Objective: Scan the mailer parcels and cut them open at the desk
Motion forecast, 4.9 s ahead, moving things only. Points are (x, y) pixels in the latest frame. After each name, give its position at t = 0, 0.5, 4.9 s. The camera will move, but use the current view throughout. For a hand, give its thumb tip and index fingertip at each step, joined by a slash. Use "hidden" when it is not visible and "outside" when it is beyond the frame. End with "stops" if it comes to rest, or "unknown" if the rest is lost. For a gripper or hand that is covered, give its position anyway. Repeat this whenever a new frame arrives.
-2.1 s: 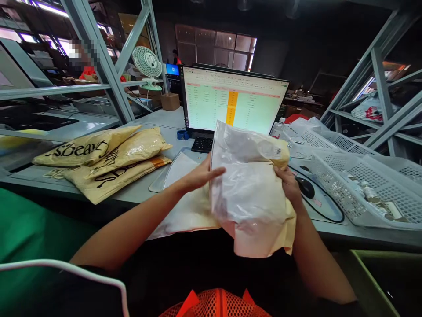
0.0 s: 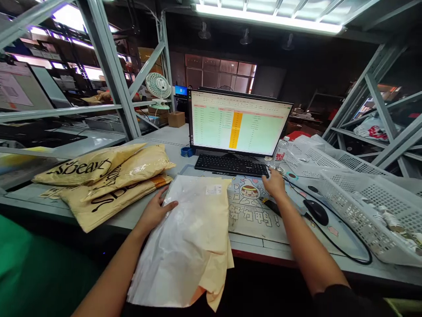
gray barcode scanner: (271, 174) (284, 194) (284, 194)
left hand: (180, 200)/(170, 186) (170, 197)/(168, 191) unknown
right hand: (265, 175)/(269, 169) (243, 176)/(246, 170) (311, 287)/(309, 247)

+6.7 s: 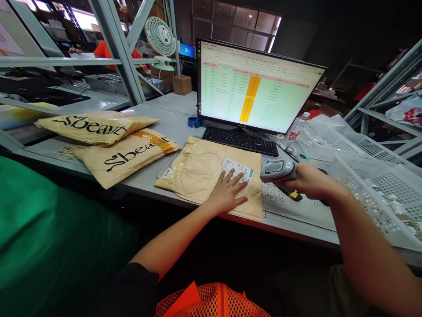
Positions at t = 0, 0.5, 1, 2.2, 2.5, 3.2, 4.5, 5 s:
yellow padded mailer: (214, 176) (214, 175) (214, 178) (215, 178) (215, 178) (215, 178) (215, 178) (213, 191)
gray barcode scanner: (280, 170) (282, 159) hidden (282, 164) (296, 176) stops
black and yellow utility knife: (290, 192) (290, 192) (290, 192) (290, 192) (290, 192) (290, 192) (290, 192) (282, 186)
left hand: (247, 200)/(247, 185) (238, 198)/(240, 191) (214, 191)/(215, 173) (214, 190)/(215, 172) unknown
right hand: (278, 184)/(271, 176) (280, 172)/(279, 167) unknown

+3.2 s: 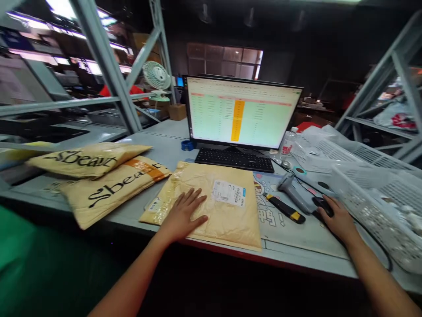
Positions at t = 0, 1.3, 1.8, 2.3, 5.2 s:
yellow padded mailer: (208, 204) (208, 204) (202, 221) (211, 200) (193, 212)
black and yellow utility knife: (286, 209) (286, 209) (278, 205) (362, 209) (287, 221)
black computer mouse: (323, 206) (328, 208) (330, 212) stops
left hand: (205, 216)/(205, 197) (205, 224)/(207, 200) (159, 237)/(174, 229) (184, 173)/(177, 164) unknown
right hand: (318, 206)/(320, 195) (329, 205)/(331, 198) (279, 209)/(281, 199) (341, 210)/(331, 179) (201, 174)/(204, 180)

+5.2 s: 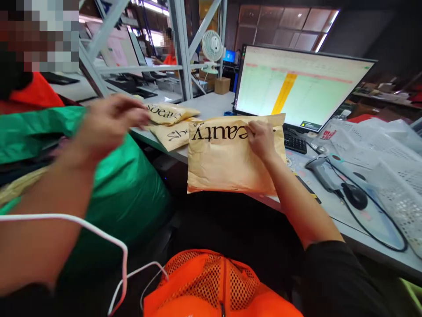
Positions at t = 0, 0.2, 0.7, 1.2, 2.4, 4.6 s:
yellow padded mailer: (234, 156) (239, 161) (240, 178) (239, 177) (213, 231) hidden
right hand: (247, 128)/(247, 134) (250, 136)/(249, 142) (243, 187)/(248, 201) (222, 171)/(227, 167) (197, 267)/(201, 273) unknown

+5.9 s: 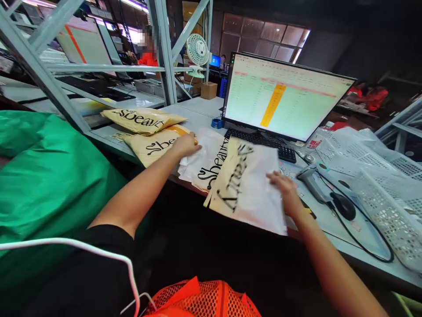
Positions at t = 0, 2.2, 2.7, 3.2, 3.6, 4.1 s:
gray barcode scanner: (315, 185) hidden (295, 176) (304, 185) stops
white and yellow Sbeauty pouch: (249, 185) (241, 171) (246, 180) (242, 186) stops
white and yellow Sbeauty pouch: hidden (205, 174) (205, 174) (207, 132) (212, 37) (251, 187)

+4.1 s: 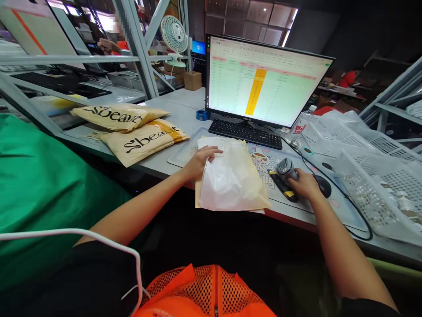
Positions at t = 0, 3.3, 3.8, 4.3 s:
gray barcode scanner: (287, 169) hidden (296, 163) (296, 163)
white and yellow Sbeauty pouch: (232, 176) (411, 177) hidden hidden
left hand: (216, 166)/(221, 163) (204, 153)/(193, 132) unknown
right hand: (288, 178)/(292, 174) outside unknown

